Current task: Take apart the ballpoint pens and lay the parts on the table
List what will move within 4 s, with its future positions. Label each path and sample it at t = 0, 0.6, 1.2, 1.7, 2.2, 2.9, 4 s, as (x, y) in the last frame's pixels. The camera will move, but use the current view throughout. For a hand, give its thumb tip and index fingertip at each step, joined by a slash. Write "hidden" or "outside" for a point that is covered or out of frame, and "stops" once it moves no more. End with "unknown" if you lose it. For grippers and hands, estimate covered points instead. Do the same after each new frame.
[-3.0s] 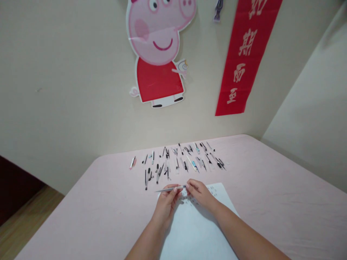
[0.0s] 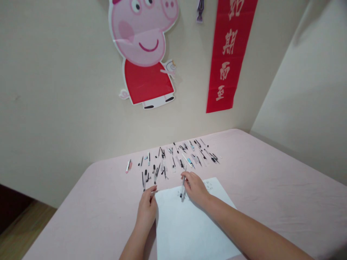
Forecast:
clear pen with black end plug: (183, 185) (186, 180) (189, 178) (193, 174) (195, 175) (192, 180) (192, 180)
white sheet of paper with writing: (194, 223) (193, 221) (195, 222) (196, 218) (196, 215) (196, 209) (196, 209)
left hand: (155, 196)/(156, 188) (149, 198)/(153, 188) (148, 198)/(152, 188) (150, 195)/(154, 188) (190, 226)/(195, 207) (192, 231)/(193, 208) unknown
right hand: (187, 182)/(181, 177) (189, 177)/(185, 176) (193, 177)/(189, 176) (194, 174)/(191, 172) (190, 173)/(186, 170) (185, 185)/(186, 186) (186, 187)/(184, 189)

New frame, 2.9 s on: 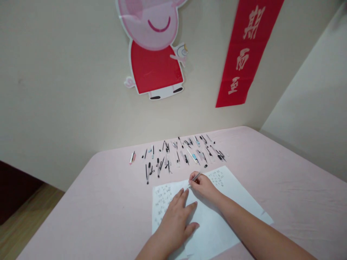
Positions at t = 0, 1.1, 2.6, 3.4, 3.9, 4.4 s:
clear pen with black end plug: (197, 176) (197, 177) (199, 175) (232, 154) (231, 155) (188, 183)
clear pen cap: hidden hidden hidden hidden (226, 161) (182, 180)
right hand: (190, 181)/(190, 182) (190, 183)/(189, 185) (191, 181)/(191, 184) (230, 154)/(230, 147) (232, 156)/(230, 149) (181, 180)/(180, 172)

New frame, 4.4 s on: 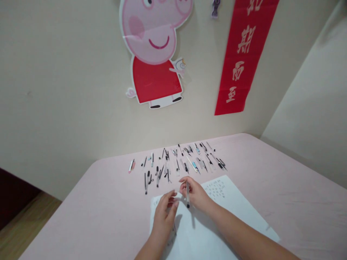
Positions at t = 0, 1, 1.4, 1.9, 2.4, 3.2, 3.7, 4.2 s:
clear pen with black end plug: (188, 194) (190, 190) (189, 190) (187, 190) (188, 189) (219, 149) stops
clear pen cap: (181, 191) (174, 197) (177, 199) (177, 200) (178, 197) hidden hidden hidden
left hand: (177, 201)/(176, 193) (173, 202)/(174, 199) (175, 203)/(178, 201) (176, 204)/(179, 203) (175, 200)/(176, 201) (174, 199)/(174, 196) (175, 201)/(177, 197) (175, 202)/(177, 198)
right hand: (181, 190)/(180, 182) (182, 186)/(173, 193) (181, 185)/(171, 192) (180, 186)/(168, 195) (182, 184)/(175, 184) (226, 151)/(224, 151) (224, 153)/(223, 153) (221, 153)/(223, 153)

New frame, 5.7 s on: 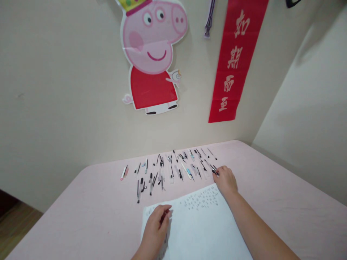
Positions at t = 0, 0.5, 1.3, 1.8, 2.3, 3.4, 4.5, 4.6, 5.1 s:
clear pen barrel with black grip: (216, 170) (216, 170) (164, 204) (160, 207) (158, 206) (149, 202) (154, 204) stops
thin black ink refill: hidden hidden (213, 170) (213, 170) (214, 169) (183, 201) (170, 201) (166, 201) (157, 201)
left hand: (169, 213)/(172, 209) (169, 213)/(172, 209) (169, 209)/(170, 204) (168, 207)/(169, 207) (166, 206)/(166, 205) (153, 202)/(154, 199) (161, 204)/(161, 201) (160, 204)/(160, 200) (157, 204)/(158, 200)
right hand: (215, 173)/(216, 173) (216, 172)/(217, 174) (178, 209)/(178, 210) (192, 185)/(190, 186) (219, 173)/(220, 175) (197, 202)/(193, 204) (181, 199)/(181, 202) (175, 199)/(176, 202) (209, 170)/(207, 167)

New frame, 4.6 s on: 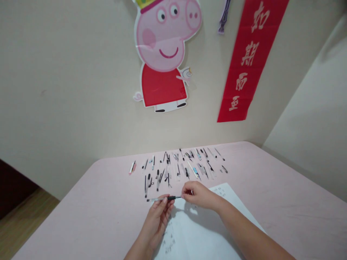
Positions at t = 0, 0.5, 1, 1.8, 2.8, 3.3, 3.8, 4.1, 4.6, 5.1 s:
thin black ink refill: (175, 197) (166, 197) (166, 197) (165, 197) hidden hidden hidden hidden hidden hidden
small pen tip cone: hidden hidden (222, 170) (187, 189) (178, 196) (179, 196) (179, 197) (178, 196) (178, 197) (182, 199)
right hand: (183, 196)/(184, 199) (217, 170)/(214, 167) (222, 172)/(220, 171) (187, 188)/(185, 187) (181, 197)/(179, 197) (179, 194)/(181, 199) (178, 194)/(181, 201) (179, 197)/(180, 198) (178, 196)/(180, 200) (176, 204)/(175, 201)

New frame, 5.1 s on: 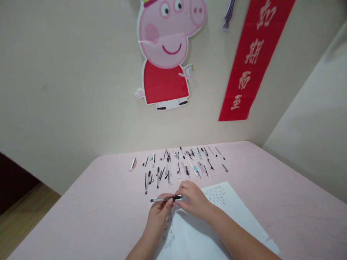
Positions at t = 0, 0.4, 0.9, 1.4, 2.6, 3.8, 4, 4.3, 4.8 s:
clear pen barrel with black grip: (166, 199) (187, 180) (202, 182) (201, 190) (201, 190) (201, 189) (201, 189) (203, 186) (205, 185)
left hand: (174, 199)/(173, 197) (178, 206)/(177, 197) (187, 225)/(191, 213) (184, 226)/(195, 215) stops
right hand: (176, 201)/(175, 198) (184, 191)/(184, 192) (190, 189)/(191, 189) (192, 196)/(191, 196) (192, 197)/(190, 199) (193, 196)/(191, 198) (193, 196)/(192, 198) (193, 194)/(193, 194) (193, 190)/(192, 191)

